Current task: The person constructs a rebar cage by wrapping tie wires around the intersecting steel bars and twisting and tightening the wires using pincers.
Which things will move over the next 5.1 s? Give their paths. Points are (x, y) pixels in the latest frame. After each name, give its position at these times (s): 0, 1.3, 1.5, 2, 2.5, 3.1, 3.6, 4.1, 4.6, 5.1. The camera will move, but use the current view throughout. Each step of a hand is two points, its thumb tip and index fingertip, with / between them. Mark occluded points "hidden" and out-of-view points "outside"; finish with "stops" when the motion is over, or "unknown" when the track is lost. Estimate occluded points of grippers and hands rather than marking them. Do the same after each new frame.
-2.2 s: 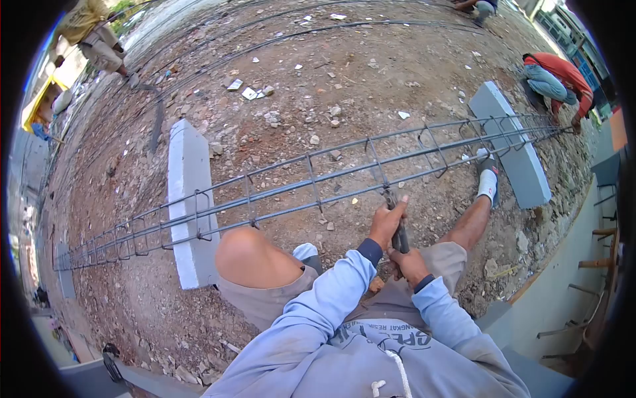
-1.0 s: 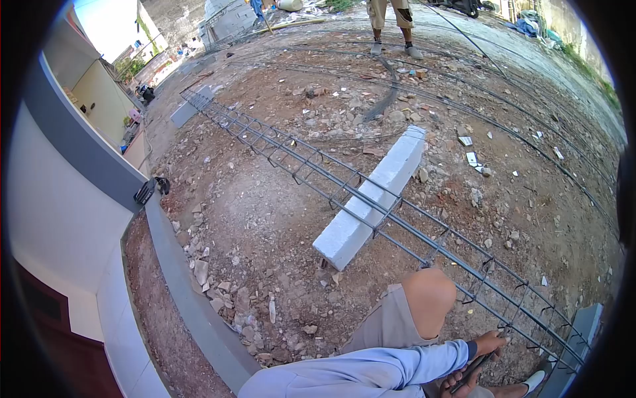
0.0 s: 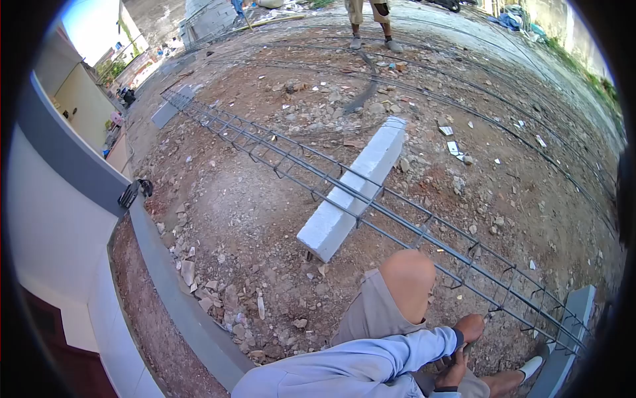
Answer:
left hand: (482, 324)/(477, 327) (530, 326)/(526, 321) (528, 323)/(524, 321) (530, 323)/(535, 310) (529, 324)/(532, 321) (530, 325)/(532, 322) (537, 322)/(534, 323) (533, 328)/(530, 322) (527, 329)/(530, 322) (523, 330)/(518, 327)
right hand: (462, 348)/(462, 344) (517, 338)/(517, 331) (525, 332)/(525, 327) (526, 330)/(526, 325) (527, 328)/(526, 325) (527, 328)/(525, 328) stops

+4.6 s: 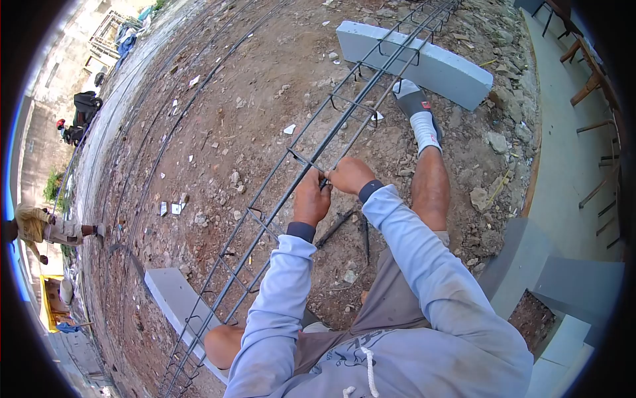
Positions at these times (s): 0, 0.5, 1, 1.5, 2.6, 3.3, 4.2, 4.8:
thin tie wire: (325, 179) (326, 180) (326, 177) (325, 178) (332, 178) (319, 160) (328, 177) (326, 178)
left hand: (330, 182)/(321, 179) (333, 186)/(331, 189) (319, 175)/(322, 177) (320, 174)/(321, 173) (323, 187)/(323, 171) (318, 190)/(308, 161) (322, 189)/(325, 176) (351, 217)/(336, 210)
right hand: (331, 175)/(340, 173) (328, 174)/(338, 178) (328, 173)/(337, 178) (327, 175)/(335, 179) (342, 190)/(344, 190) (328, 163)/(332, 157) (360, 241)/(372, 236) (374, 255)/(378, 259)

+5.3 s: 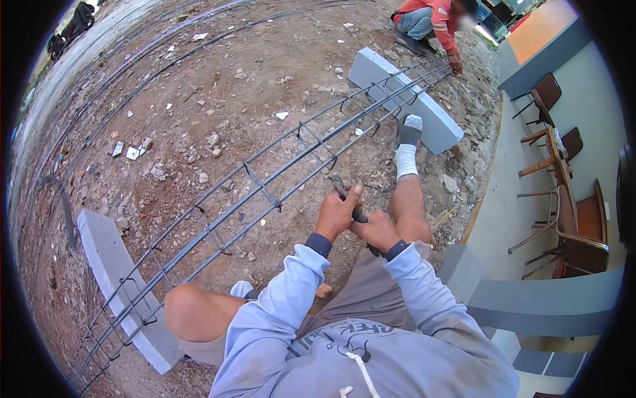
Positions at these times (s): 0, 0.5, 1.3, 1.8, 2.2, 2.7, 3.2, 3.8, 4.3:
dark metal pincers: (350, 203) (365, 162) (360, 160) (365, 163) (362, 186) (368, 171) (370, 171) (372, 168) (375, 179)
left hand: (357, 188)/(353, 197) (341, 170)/(346, 173) (341, 168)/(348, 167) (337, 163)/(349, 164) (350, 160)/(364, 155) (351, 149)/(359, 156) (351, 152)/(366, 159) (351, 152)/(361, 159) (352, 152)/(368, 160)
right hand: (350, 225)/(358, 229) (391, 178)/(393, 171) (389, 177)/(391, 166) (373, 181)/(383, 171) (366, 188)/(365, 198) (389, 199)/(394, 171) (382, 185)/(396, 196) (397, 188)/(398, 167) (377, 198)/(389, 207)

